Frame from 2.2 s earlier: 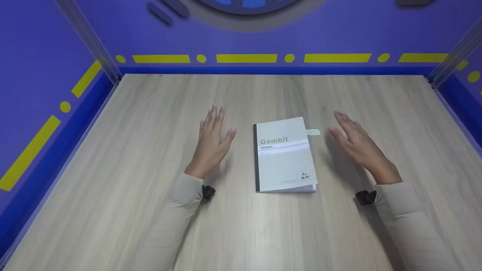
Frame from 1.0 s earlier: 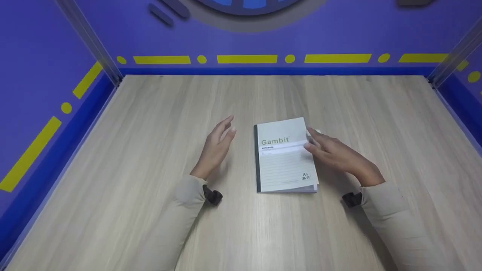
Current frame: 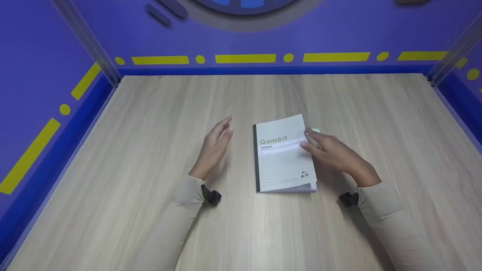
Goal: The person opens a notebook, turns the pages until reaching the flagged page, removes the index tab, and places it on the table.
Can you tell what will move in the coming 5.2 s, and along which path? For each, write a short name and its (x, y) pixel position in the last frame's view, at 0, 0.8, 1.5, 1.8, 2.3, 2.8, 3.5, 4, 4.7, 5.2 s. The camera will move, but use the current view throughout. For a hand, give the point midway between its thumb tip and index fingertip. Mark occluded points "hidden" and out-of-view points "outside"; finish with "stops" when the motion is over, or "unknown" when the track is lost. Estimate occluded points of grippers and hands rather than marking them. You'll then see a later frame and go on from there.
white Gambit notebook: (284, 154) (282, 153) (277, 153) (271, 152) (265, 152) (261, 152) stops
left hand: (234, 125) (235, 123) (232, 120) (231, 120) (228, 125) (223, 128) (222, 139) (225, 154) (227, 166) (227, 167)
right hand: (306, 139) (293, 131) (263, 148) (256, 161) (261, 169) (277, 168) unknown

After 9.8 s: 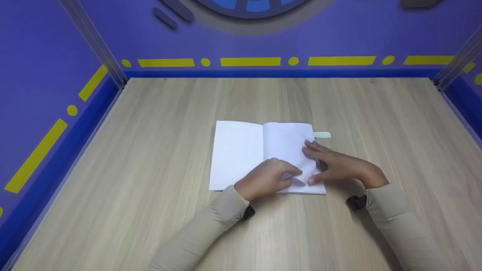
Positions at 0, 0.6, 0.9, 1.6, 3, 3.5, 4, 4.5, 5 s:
left hand: (299, 179) (293, 157) (283, 145) (256, 135) (228, 143) (226, 146) (234, 155) (231, 166) (231, 166)
right hand: (308, 166) (316, 155) (315, 158) unknown

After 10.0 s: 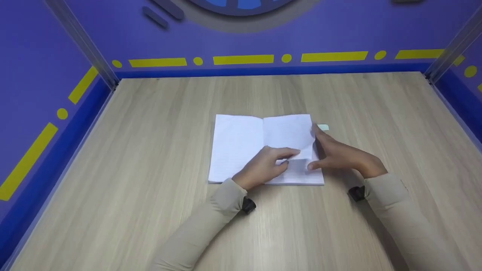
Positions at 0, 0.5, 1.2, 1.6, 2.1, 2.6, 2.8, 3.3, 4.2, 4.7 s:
left hand: (295, 160) (281, 143) (259, 132) (250, 131) (239, 133) (230, 136) (227, 137) (224, 141) (233, 158) (229, 157)

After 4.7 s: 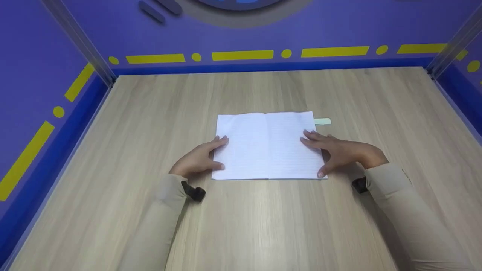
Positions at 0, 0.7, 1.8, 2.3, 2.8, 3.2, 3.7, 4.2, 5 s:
left hand: (228, 155) (229, 157) (230, 157) (245, 150) (282, 156) (301, 162) (305, 167) (302, 164) (298, 159)

